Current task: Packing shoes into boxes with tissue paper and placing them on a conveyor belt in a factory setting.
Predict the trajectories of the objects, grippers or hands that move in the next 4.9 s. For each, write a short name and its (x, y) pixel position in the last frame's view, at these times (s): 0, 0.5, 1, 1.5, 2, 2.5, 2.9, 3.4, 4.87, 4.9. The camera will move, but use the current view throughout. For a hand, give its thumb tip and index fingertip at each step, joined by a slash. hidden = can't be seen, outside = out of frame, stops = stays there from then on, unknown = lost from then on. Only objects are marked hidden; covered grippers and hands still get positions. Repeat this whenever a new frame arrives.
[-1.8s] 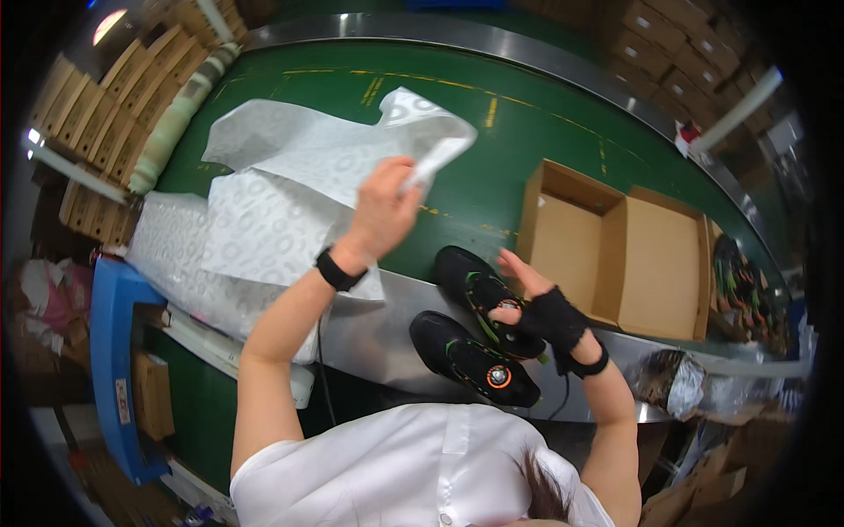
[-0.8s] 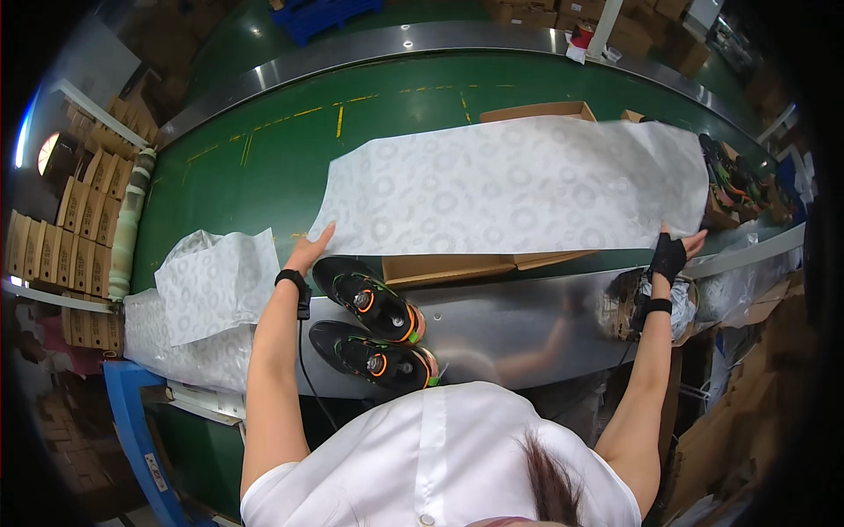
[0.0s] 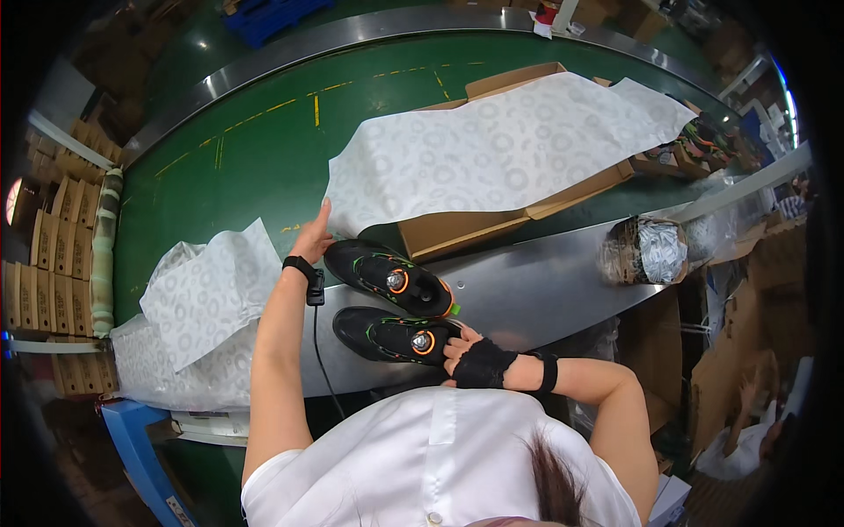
white patterned tissue sheet: (501, 152) (475, 151) (495, 133) (493, 118) (506, 135) (506, 135) (506, 135) (506, 135) hidden hidden
brown cardboard shoebox: (508, 221) (508, 221) (508, 221) (482, 162) (483, 178) (506, 191) (527, 183) (451, 155) (321, 254) (304, 273)
black sneaker with green and orange trim: (398, 337) (407, 318) (425, 186) (433, 225) (433, 225) hidden hidden hidden hidden hidden
black sneaker with green and orange trim: (390, 278) (390, 278) (390, 278) (390, 278) (391, 287) (425, 272) (432, 166) (425, 164) hidden hidden
left hand: (327, 200)/(326, 221) (328, 211)/(328, 208) (364, 166)/(365, 160) (446, 198)/(433, 187) (385, 305)/(371, 255) (413, 307)/(403, 264) (433, 162)/(437, 163) (445, 171)/(441, 188) (282, 338)/(296, 322) (273, 366)/(286, 347)
right hand: (444, 379)/(454, 363) (460, 338)/(472, 331) (440, 180)/(446, 191) (502, 204)/(509, 184) (531, 211)/(535, 207) (546, 235)/(549, 229) (543, 238)/(544, 232) (504, 269)/(510, 263) (458, 249)/(440, 221) (451, 253)/(435, 229)

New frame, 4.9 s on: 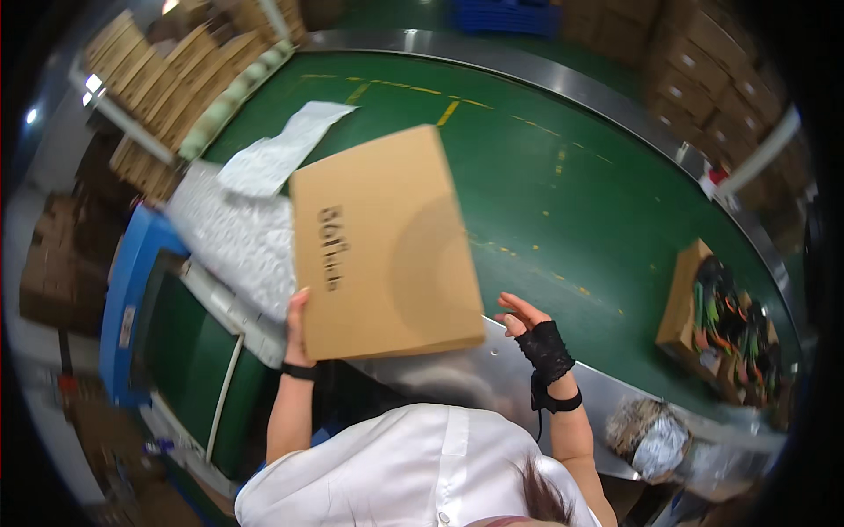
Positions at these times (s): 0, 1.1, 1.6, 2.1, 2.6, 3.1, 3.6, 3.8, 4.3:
brown cardboard shoebox: (385, 248) (143, 321) hidden hidden hidden hidden hidden hidden hidden
white patterned tissue sheet: (281, 152) (258, 141) (408, 205) (512, 293) (534, 274) (535, 245) (517, 268) (544, 267) (541, 261)
brown cardboard shoebox: (686, 306) (686, 306) (686, 306) (686, 306) (686, 306) (686, 306) (695, 319) (694, 318) (666, 311)
black sneaker with green and orange trim: (709, 306) (709, 306) (709, 306) (709, 306) (694, 290) (537, 365) (485, 392) stops
black sneaker with green and orange trim: (728, 303) (728, 303) (728, 303) (728, 303) (721, 296) (573, 333) (507, 353) stops
left hand: (304, 295)/(325, 289) (287, 189)/(290, 186) (377, 322)/(382, 313) (508, 318)/(507, 316) (436, 304)/(441, 286) (487, 265)/(511, 250) (499, 303)/(510, 289) (535, 270)/(530, 264) (573, 278)/(576, 261)
right hand: (507, 322)/(509, 294) (448, 302)/(458, 295) (463, 265)/(500, 253) (586, 337)/(592, 328) (704, 310)/(712, 312) (569, 391)/(576, 392) (654, 331)/(667, 316) (640, 325)/(657, 310) (609, 347)/(636, 327)

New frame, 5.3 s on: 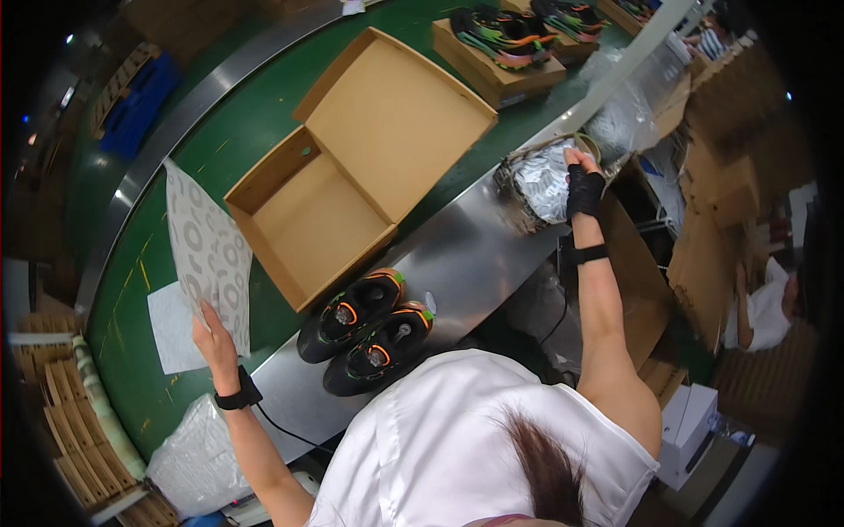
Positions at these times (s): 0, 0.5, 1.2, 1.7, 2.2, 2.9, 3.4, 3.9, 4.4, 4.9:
white patterned tissue sheet: (204, 270) (215, 243) (333, 155) (325, 191) (304, 171) (281, 191) (255, 185) (255, 185) (255, 185) hidden
brown cardboard shoebox: (350, 178) (350, 178) (350, 178) (350, 178) (350, 178) (305, 224) (297, 211) (297, 211) (273, 184) (244, 257)
black sneaker with green and orange trim: (378, 350) (378, 350) (378, 350) (373, 360) (288, 198) hidden hidden hidden hidden hidden
black sneaker with green and orange trim: (350, 314) (350, 314) (350, 314) (350, 314) (350, 314) (350, 314) (358, 313) (252, 244) (286, 227) hidden
left hand: (210, 304)/(211, 293) (366, 209)/(336, 165) (251, 277)/(258, 290) (257, 289)/(270, 287) (233, 302)/(248, 298) (313, 258)/(308, 242) (356, 346)/(318, 309) (224, 252)/(249, 237) (264, 237)/(286, 241) (234, 294)/(250, 293)
right hand: (564, 153)/(563, 152) (351, 181)/(353, 159) (538, 76)/(565, 76) (413, 335)/(417, 333) (322, 230)/(323, 228) (379, 221)/(376, 196) (392, 270)/(398, 270) (358, 262)/(349, 249) (343, 235)/(352, 207) (329, 258)/(295, 256)

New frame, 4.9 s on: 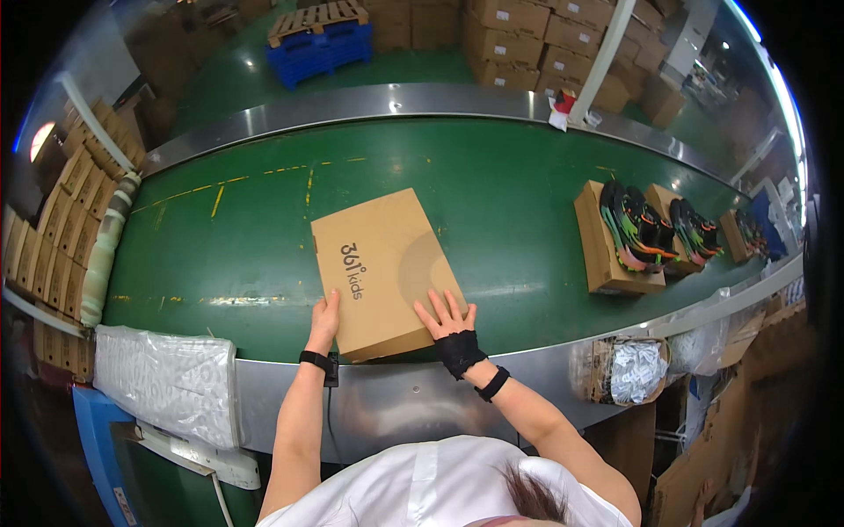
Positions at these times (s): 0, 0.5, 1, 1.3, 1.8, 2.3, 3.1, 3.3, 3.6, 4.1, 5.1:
brown cardboard shoebox: (386, 274) (384, 280) (465, 330) (495, 339) (500, 354) (496, 344) (192, 443) (158, 462) (157, 526) hidden hidden
left hand: (337, 289)/(345, 297) (331, 279)/(343, 290) (401, 312)/(401, 328) (421, 342)/(422, 347) (413, 366)/(422, 366) (399, 313)/(410, 312) (173, 477)/(181, 448) (174, 511)/(179, 489) (157, 444)/(163, 437) outside unknown
right hand: (443, 324)/(420, 304) (441, 326)/(422, 301) (491, 387)/(488, 355) (451, 406)/(443, 383) (450, 423)/(440, 411) (527, 354)/(547, 336) (385, 445)/(387, 421) (365, 463)/(368, 444) (358, 470)/(359, 453) (388, 484)/(396, 468) (475, 522)/(476, 508)

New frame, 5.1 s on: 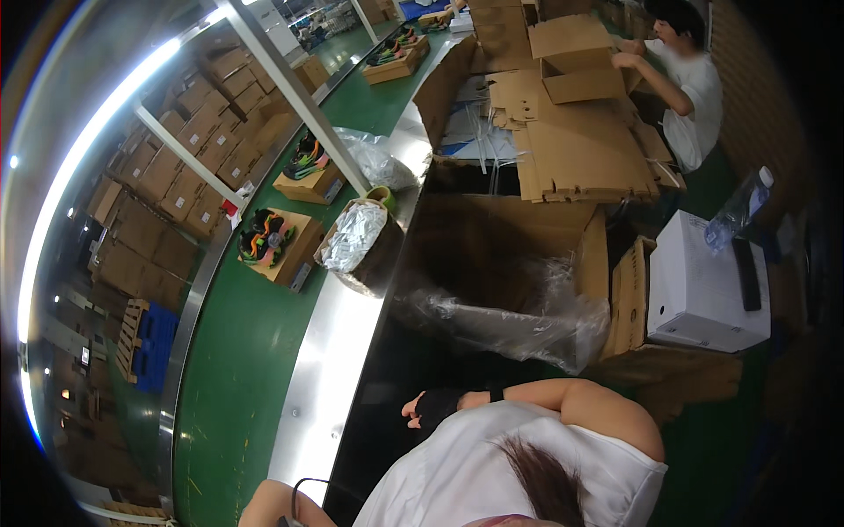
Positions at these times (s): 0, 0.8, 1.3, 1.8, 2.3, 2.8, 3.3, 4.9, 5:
pair of black sneakers with green and orange trim: (265, 237) (265, 237) (265, 237) (265, 237) (265, 237) (265, 237) (265, 237) (262, 307) (281, 351)
left hand: outside outside (483, 363)/(497, 352) (467, 380)/(468, 379) (385, 412)/(386, 410) outside (183, 522)/(203, 516) unknown
right hand: (412, 426)/(408, 418) (438, 405)/(432, 399) (456, 430)/(451, 425) (486, 405)/(482, 402) (463, 412)/(461, 409) (428, 418)/(427, 413) (376, 405)/(377, 402) (281, 285)/(286, 273) (299, 339)/(300, 333)

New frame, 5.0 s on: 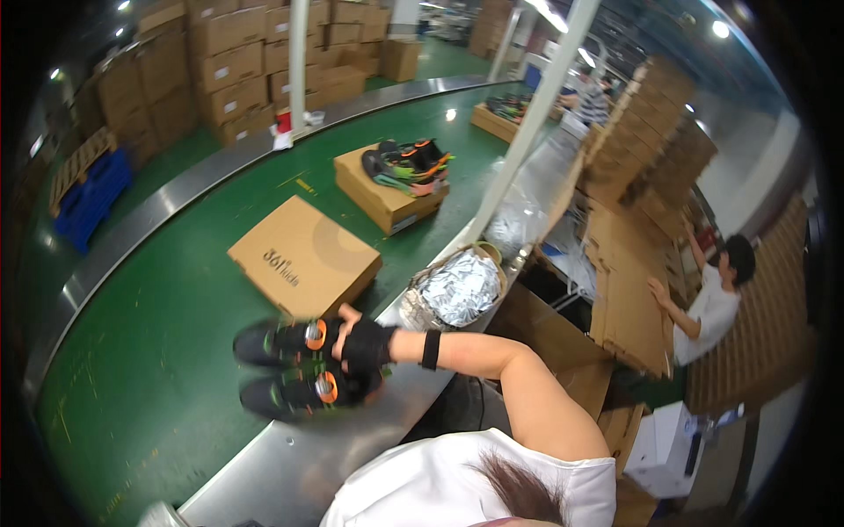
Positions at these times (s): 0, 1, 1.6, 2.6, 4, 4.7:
brown cardboard shoebox: (306, 257) (299, 262) (261, 296) (279, 301) (253, 313) (258, 316)
pair of black sneakers with green and orange trim: (310, 368) (325, 430) stops
right hand: (346, 367)/(350, 360) (289, 332)/(270, 311) (307, 341)/(302, 316) (411, 256)/(408, 251) (269, 433)/(264, 424) (251, 427)/(249, 422)

